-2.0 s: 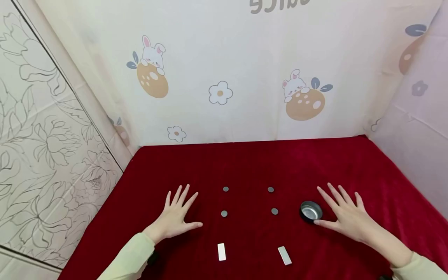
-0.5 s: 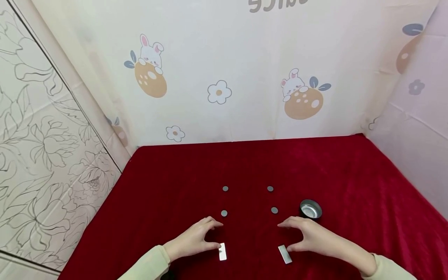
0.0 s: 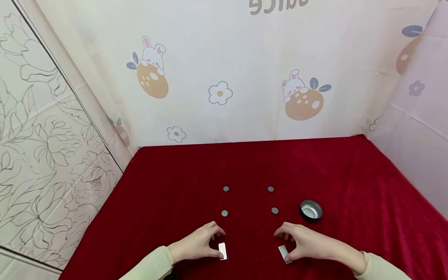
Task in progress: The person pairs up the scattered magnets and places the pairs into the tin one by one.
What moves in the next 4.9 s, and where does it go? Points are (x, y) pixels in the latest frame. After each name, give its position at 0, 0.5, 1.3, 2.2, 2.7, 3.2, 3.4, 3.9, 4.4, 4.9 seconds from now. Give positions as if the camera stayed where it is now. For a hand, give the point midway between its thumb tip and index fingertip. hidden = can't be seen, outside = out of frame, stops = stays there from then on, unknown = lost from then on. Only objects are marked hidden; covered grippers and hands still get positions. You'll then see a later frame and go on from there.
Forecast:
rectangular silver magnet: (223, 251) (223, 251) (224, 252) (239, 251) (243, 250) (247, 250) (251, 252) stops
rectangular silver magnet: (285, 254) (285, 254) (283, 253) (269, 251) (263, 250) (260, 250) (257, 253) (258, 253) stops
left hand: (231, 249) (230, 255) (231, 256) (246, 254) (250, 254) (254, 253) (256, 254) (258, 255) (260, 255) (260, 252)
right hand: (288, 251) (290, 258) (290, 256) (276, 255) (268, 254) (265, 253) (266, 254) (266, 247) (279, 230) (296, 217)

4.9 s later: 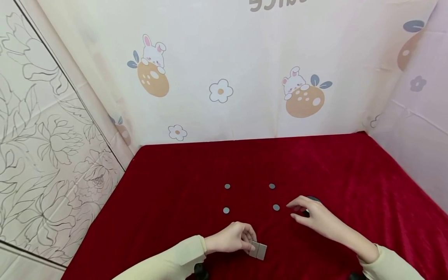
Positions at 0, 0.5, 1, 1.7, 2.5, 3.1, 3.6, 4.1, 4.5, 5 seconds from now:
rectangular silver magnet: (254, 249) (262, 235) (272, 222) (285, 212) (297, 208) (304, 204) stops
rectangular silver magnet: (262, 251) (270, 236) (280, 222) (292, 210) (304, 206) (309, 203) (311, 205) (312, 206) (309, 204) (309, 202)
left hand: (262, 248) (270, 234) (280, 220) (292, 209) (305, 206) (310, 202) (313, 203) (313, 203) (313, 203) (303, 199)
right hand: (298, 213) (313, 206) (319, 205) (324, 205) (322, 207) (322, 208) (322, 208) (320, 208) (321, 208) (320, 205)

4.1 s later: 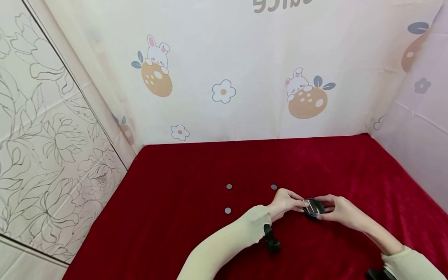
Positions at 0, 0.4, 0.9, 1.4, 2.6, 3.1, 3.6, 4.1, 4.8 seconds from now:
round gray magnet: (227, 211) (227, 211) (227, 211) hidden hidden hidden (228, 210) (228, 210) (237, 210)
left hand: (315, 204) (315, 204) (305, 200) (289, 197) (249, 203) (240, 208) (236, 213) (237, 213) (246, 213)
right hand: (323, 209) (323, 210) (322, 206) (311, 200) (286, 204) (283, 209) (284, 211) (285, 211) (279, 212)

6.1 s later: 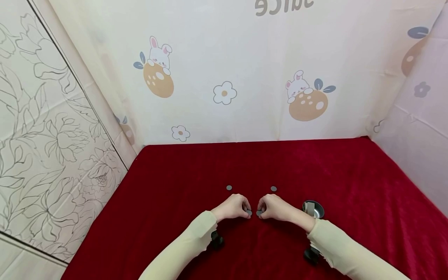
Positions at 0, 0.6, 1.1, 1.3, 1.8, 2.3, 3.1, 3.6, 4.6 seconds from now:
round gray magnet: (249, 213) (251, 214) (252, 214) (252, 214) (253, 214) (254, 214) (256, 215) (266, 213) (290, 209)
round gray magnet: (259, 213) (257, 214) (257, 214) (257, 215) (258, 215) (258, 216) (260, 217) (271, 215) (295, 210)
left hand: (258, 216) (260, 216) (264, 217) (264, 218) (265, 219) (266, 219) (268, 220) (278, 218) (303, 213)
right hand: (266, 215) (264, 216) (277, 217) (287, 215) (311, 207) (319, 209) (321, 212) stops

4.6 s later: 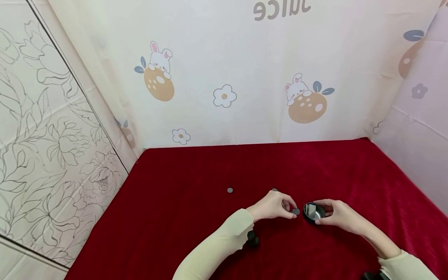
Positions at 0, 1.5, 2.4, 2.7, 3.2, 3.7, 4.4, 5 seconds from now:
round gray magnet: (291, 211) (308, 207) hidden hidden hidden hidden hidden hidden
round gray magnet: (296, 212) (312, 208) hidden hidden hidden hidden hidden hidden
left hand: (304, 215) (322, 211) (297, 202) (284, 198) (265, 193) (250, 189) (240, 189) (239, 191)
right hand: (322, 214) (322, 213) (310, 203) (300, 198) (289, 193) (284, 190) stops

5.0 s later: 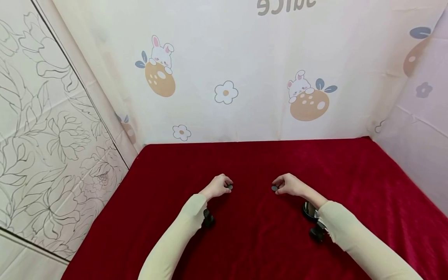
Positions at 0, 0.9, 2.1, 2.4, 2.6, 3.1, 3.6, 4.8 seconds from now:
round gray magnet: (230, 187) (232, 187) (247, 191) (249, 192) (250, 193) stops
round gray magnet: (274, 188) (272, 189) (260, 191) stops
left hand: (239, 188) (241, 190) (256, 193) (258, 194) (259, 194) (260, 195) (260, 193) (265, 194)
right hand: (282, 189) (281, 191) (268, 193) (267, 194) (265, 194) (264, 195) (265, 193) (308, 201)

